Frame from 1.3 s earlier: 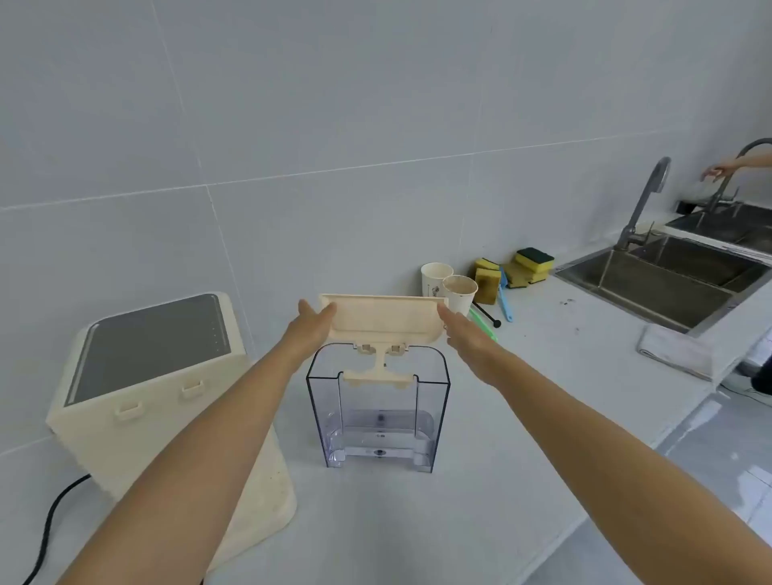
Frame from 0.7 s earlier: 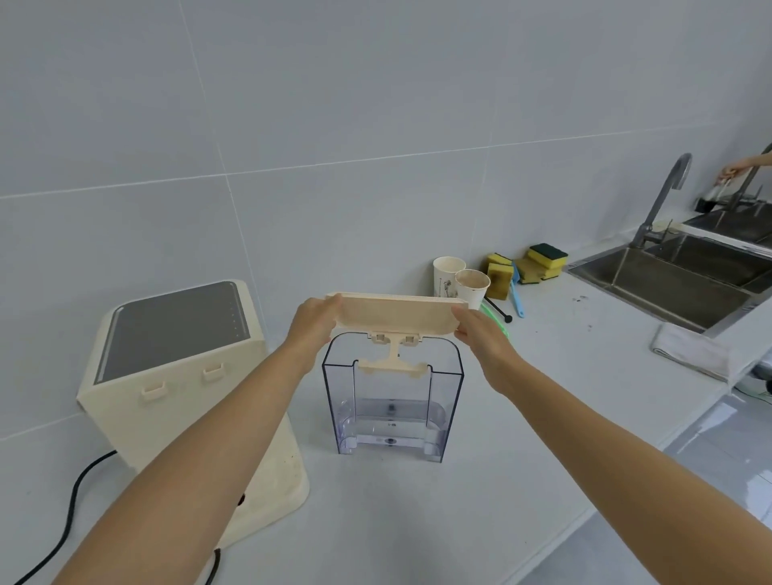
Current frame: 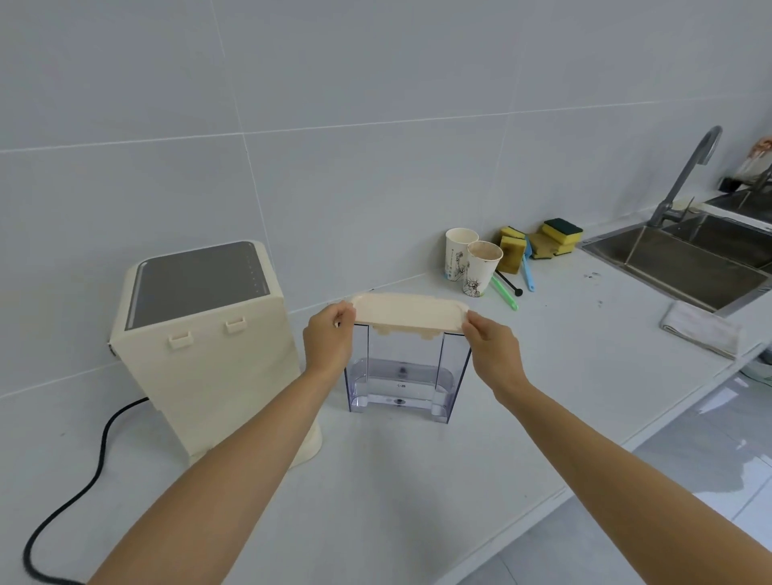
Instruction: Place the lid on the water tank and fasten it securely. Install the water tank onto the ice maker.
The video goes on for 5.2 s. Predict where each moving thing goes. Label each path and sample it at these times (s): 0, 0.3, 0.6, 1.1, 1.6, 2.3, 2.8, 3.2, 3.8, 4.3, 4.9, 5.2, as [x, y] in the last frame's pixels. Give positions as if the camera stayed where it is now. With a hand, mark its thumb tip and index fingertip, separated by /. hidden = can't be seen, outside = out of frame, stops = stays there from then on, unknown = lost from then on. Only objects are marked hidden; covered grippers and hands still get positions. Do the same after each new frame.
cream plastic tank lid: [409, 312] [408, 312] [408, 312] [405, 313] [411, 321] [411, 331] [412, 329] [396, 331] [389, 327] [390, 326] [375, 320] [367, 322]
clear plastic water tank: [405, 368] [405, 368] [405, 368] [405, 370] [408, 375] [409, 403] [410, 409] [388, 398] [391, 383] [390, 382] [378, 375] [372, 378]
left hand: [347, 308]/[359, 315] [348, 317]/[351, 304] [357, 323]/[351, 302] [375, 322]/[336, 327] [386, 306]/[355, 311] [391, 288]/[378, 278] [448, 348]/[422, 333] [413, 357]/[408, 327] [362, 346]/[377, 318] [360, 364]/[317, 303] [356, 400]/[317, 365] [344, 409]/[313, 387]
right hand: [472, 321]/[466, 324] [464, 324]/[462, 312] [463, 317]/[460, 324] [440, 302]/[456, 289] [436, 333]/[454, 339] [441, 307]/[448, 323] [381, 295]/[378, 298] [390, 292]/[384, 310] [414, 302]/[419, 305] [422, 313]/[445, 279] [408, 399]/[413, 355] [400, 400]/[406, 363]

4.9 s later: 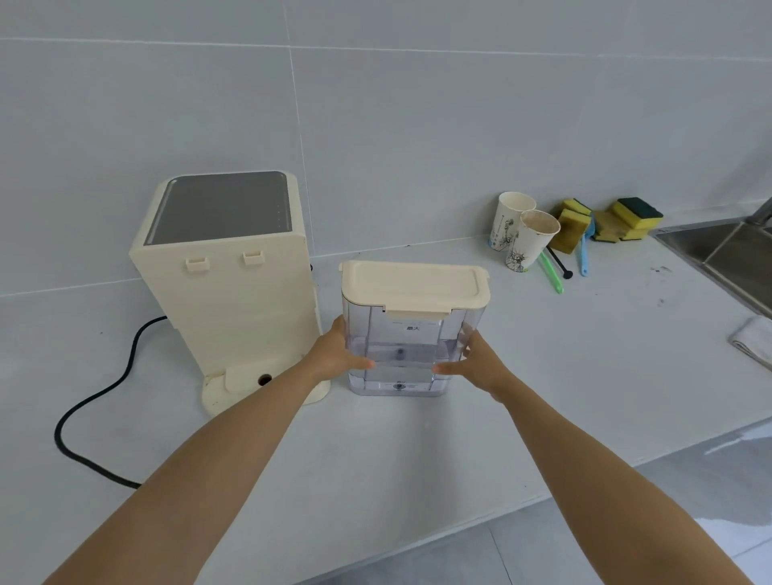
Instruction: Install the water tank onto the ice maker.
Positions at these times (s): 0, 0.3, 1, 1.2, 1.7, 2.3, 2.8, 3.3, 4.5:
cream plastic tank lid: [415, 286] [406, 286] [363, 250] [309, 230] [233, 202] [238, 216] [239, 235] [250, 263] [255, 265]
clear plastic water tank: [408, 343] [399, 345] [362, 324] [314, 314] [246, 295] [248, 301] [250, 313] [257, 333] [261, 336]
left hand: [377, 363]/[347, 318] [363, 369]/[339, 340] [324, 361]/[306, 326] [272, 356]/[254, 325] [193, 338]/[185, 299] [200, 338]/[178, 303] [209, 352]/[205, 317] [209, 370]/[200, 323] [232, 375]/[218, 343]
right hand: [431, 375]/[449, 332] [422, 374]/[439, 338] [396, 355]/[412, 314] [348, 344]/[367, 304] [277, 327]/[294, 289] [277, 333]/[310, 312] [284, 344]/[312, 321] [288, 359]/[313, 333] [290, 363]/[314, 335]

